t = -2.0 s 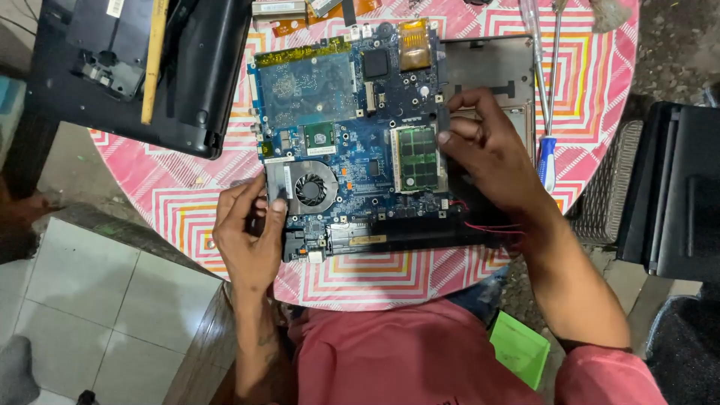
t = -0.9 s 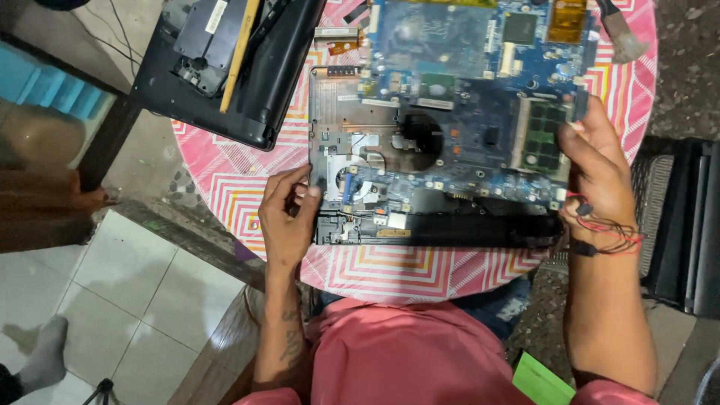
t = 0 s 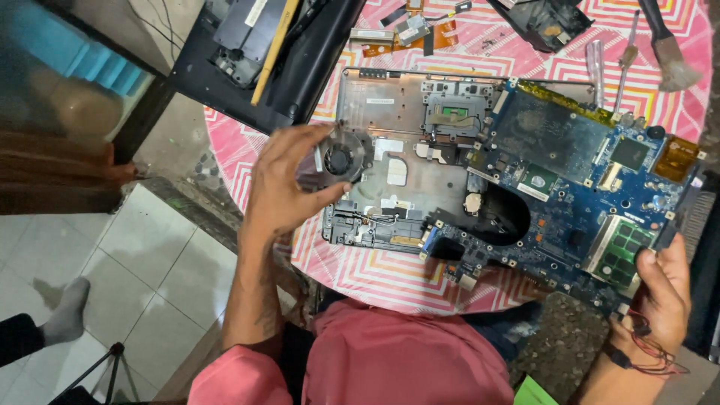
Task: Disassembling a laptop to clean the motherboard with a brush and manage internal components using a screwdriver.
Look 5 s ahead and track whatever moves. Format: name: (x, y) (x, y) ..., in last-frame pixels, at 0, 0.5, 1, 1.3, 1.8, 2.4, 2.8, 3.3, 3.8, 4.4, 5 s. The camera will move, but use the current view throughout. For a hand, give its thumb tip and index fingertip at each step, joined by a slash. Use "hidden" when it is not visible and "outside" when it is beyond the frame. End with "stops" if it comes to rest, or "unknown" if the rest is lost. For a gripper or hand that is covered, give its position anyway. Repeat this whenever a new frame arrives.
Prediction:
blue laptop motherboard: (566, 194) (562, 202) (560, 215) (589, 199) (537, 188) (595, 156) (557, 153) (479, 180) (419, 211) (412, 205) (412, 221)
laptop cooling fan: (342, 158) (393, 30) (405, 29) stops
left hand: (348, 184)/(331, 130) (402, 58)/(397, 3) (416, 55)/(401, 14) (362, 198)/(356, 176) (354, 213)/(351, 197) (351, 212)/(357, 203) (347, 213)/(350, 201) (303, 216)/(321, 194) (334, 203)/(335, 180) (315, 191)/(329, 184) (309, 197)/(316, 172)
right hand: (648, 251)/(658, 216) (637, 260)/(648, 226) (637, 274)/(647, 240) (647, 277)/(661, 228) (594, 265)/(605, 241) (639, 248)/(662, 225) (612, 245)/(630, 222) (541, 246)/(564, 215) (500, 236)/(496, 208) (489, 219)/(500, 176) (489, 222)/(488, 184)

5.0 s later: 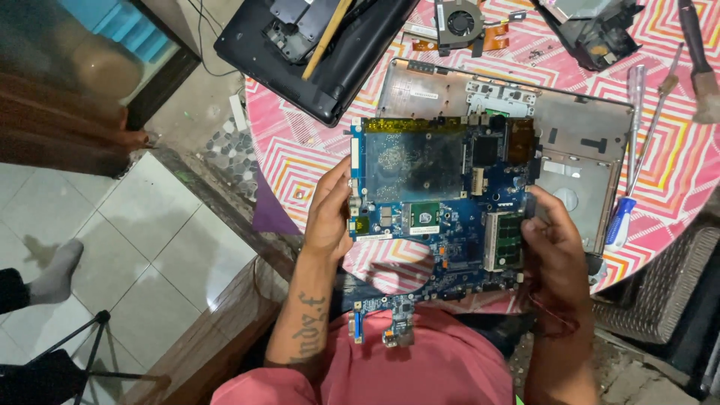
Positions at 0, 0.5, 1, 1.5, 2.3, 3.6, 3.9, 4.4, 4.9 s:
blue laptop motherboard: (446, 214) (495, 187) (471, 144) (442, 188) (449, 190) (443, 185) (442, 186) (442, 187) (447, 187)
left hand: (346, 177)/(352, 155) (358, 152)/(382, 121) (331, 150)/(427, 109) (376, 224)/(368, 166) (386, 197)/(398, 174) (390, 170)/(371, 168) stops
right hand: (526, 222)/(526, 186) (592, 218)/(578, 179) (538, 251)/(524, 243) (474, 274)/(456, 256) (466, 268)/(453, 257) (461, 261)/(467, 265) (464, 263)/(473, 267) (463, 263)/(470, 265) (479, 275)/(483, 266)

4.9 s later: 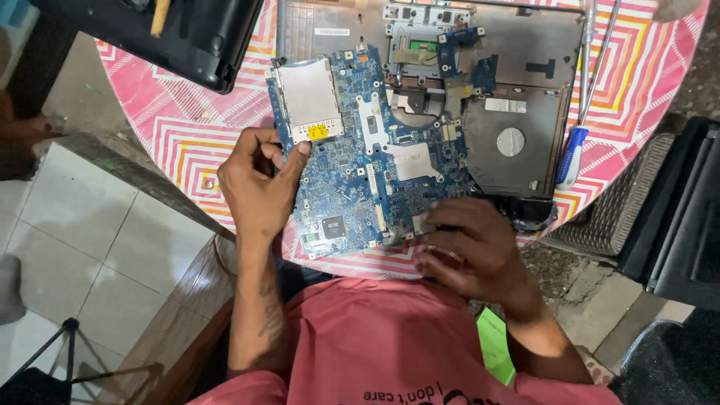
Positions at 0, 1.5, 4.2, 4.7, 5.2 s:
blue laptop motherboard: (374, 155) (358, 157) (383, 170) (377, 172) (371, 170)
long blue-handled screwdriver: (592, 84) (580, 86) hidden hidden (495, 21)
left hand: (303, 142)/(281, 145) (285, 152)/(281, 157) (394, 139)/(410, 133) (389, 141)/(405, 139) (394, 149)/(397, 144)
right hand: (420, 254)/(424, 243) (572, 164)/(579, 156) unknown

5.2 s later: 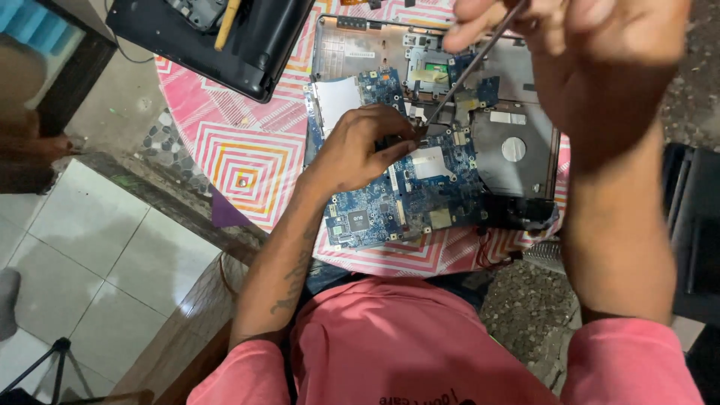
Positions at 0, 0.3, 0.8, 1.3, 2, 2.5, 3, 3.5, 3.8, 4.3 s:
blue laptop motherboard: (396, 160) (393, 163) (395, 163) (396, 161) (397, 161) (405, 157) (417, 158) (410, 162) (403, 167) (398, 166)
long blue-handled screwdriver: (506, 23) (483, 46) (495, 40) (495, 44) (559, 48) (682, 88) outside (651, 87) (629, 80) (632, 118)
left hand: (414, 145)/(415, 143) (420, 149)/(411, 146) (413, 148)/(417, 138) (421, 156)/(410, 143) (386, 141)/(409, 123) (415, 131)/(412, 134) outside (457, 159)/(459, 155) (457, 174)/(465, 169) (461, 173)/(469, 180)
right hand: (535, 39)/outside (451, 76)/(440, 71) (441, 76)/(446, 70) (447, 82)/(442, 76) (525, 58)/(493, 80) (678, 80)/(627, 96) (684, 117)/(633, 127) (583, 101)/(555, 116) outside outside

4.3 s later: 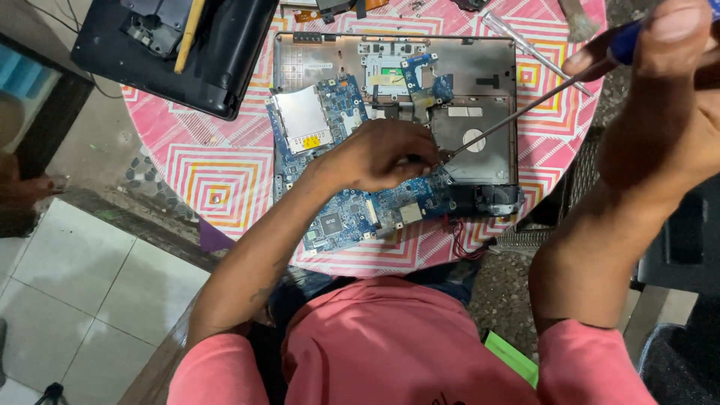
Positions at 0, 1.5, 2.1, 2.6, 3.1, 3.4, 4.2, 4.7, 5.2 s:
long blue-handled screwdriver: (557, 90) (543, 96) (553, 96) (555, 106) (542, 99) (542, 98) (582, 97) (623, 137) (582, 130)
left hand: (425, 165)/(433, 171) (431, 173)/(431, 171) (436, 166)/(419, 180) (438, 174)/(416, 170) (433, 171)/(433, 162) (439, 174)/(429, 159) (425, 170)/(431, 159) (414, 111)/(413, 134) (404, 37)/(403, 41)
right hand: (681, 5)/(643, 52) (512, 113)/(471, 103) (499, 106)/(485, 129) (478, 112)/(483, 123) (470, 117)/(477, 123) (471, 118)/(479, 124) (520, 113)/(507, 123) (693, 117)/(641, 126) (560, 147)/(542, 172)

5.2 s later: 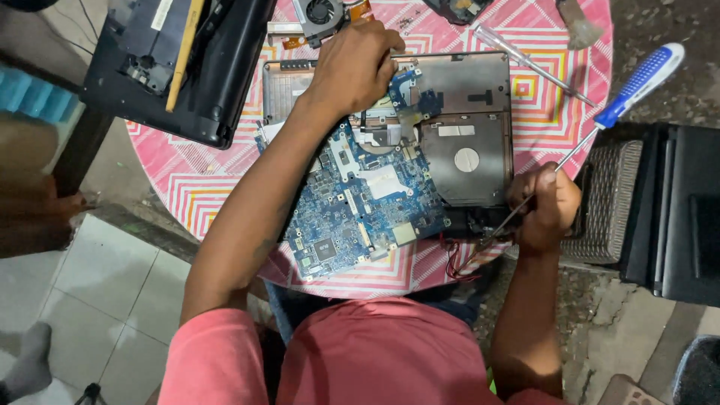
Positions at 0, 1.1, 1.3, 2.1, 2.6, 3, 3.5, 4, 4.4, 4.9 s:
small silver heatsink plate: (384, 181) (383, 180) (381, 180) (380, 179) (367, 176) (340, 180) (317, 107) (384, 28) (369, 34) (369, 34)
left hand: (387, 62)/(387, 66) (387, 197)/(378, 163) (385, 199)/(377, 166) (379, 201)/(356, 167) (368, 191)/(362, 159) (353, 182)/(346, 175) (323, 105)/(321, 106) (379, 38)/(381, 23) (281, 176)/(273, 179) (324, 272)/(319, 282)
right hand: (550, 171)/(535, 195) (558, 171)/(539, 194) (558, 171)/(538, 193) (559, 172)/(541, 193) (560, 170)/(540, 192) stops

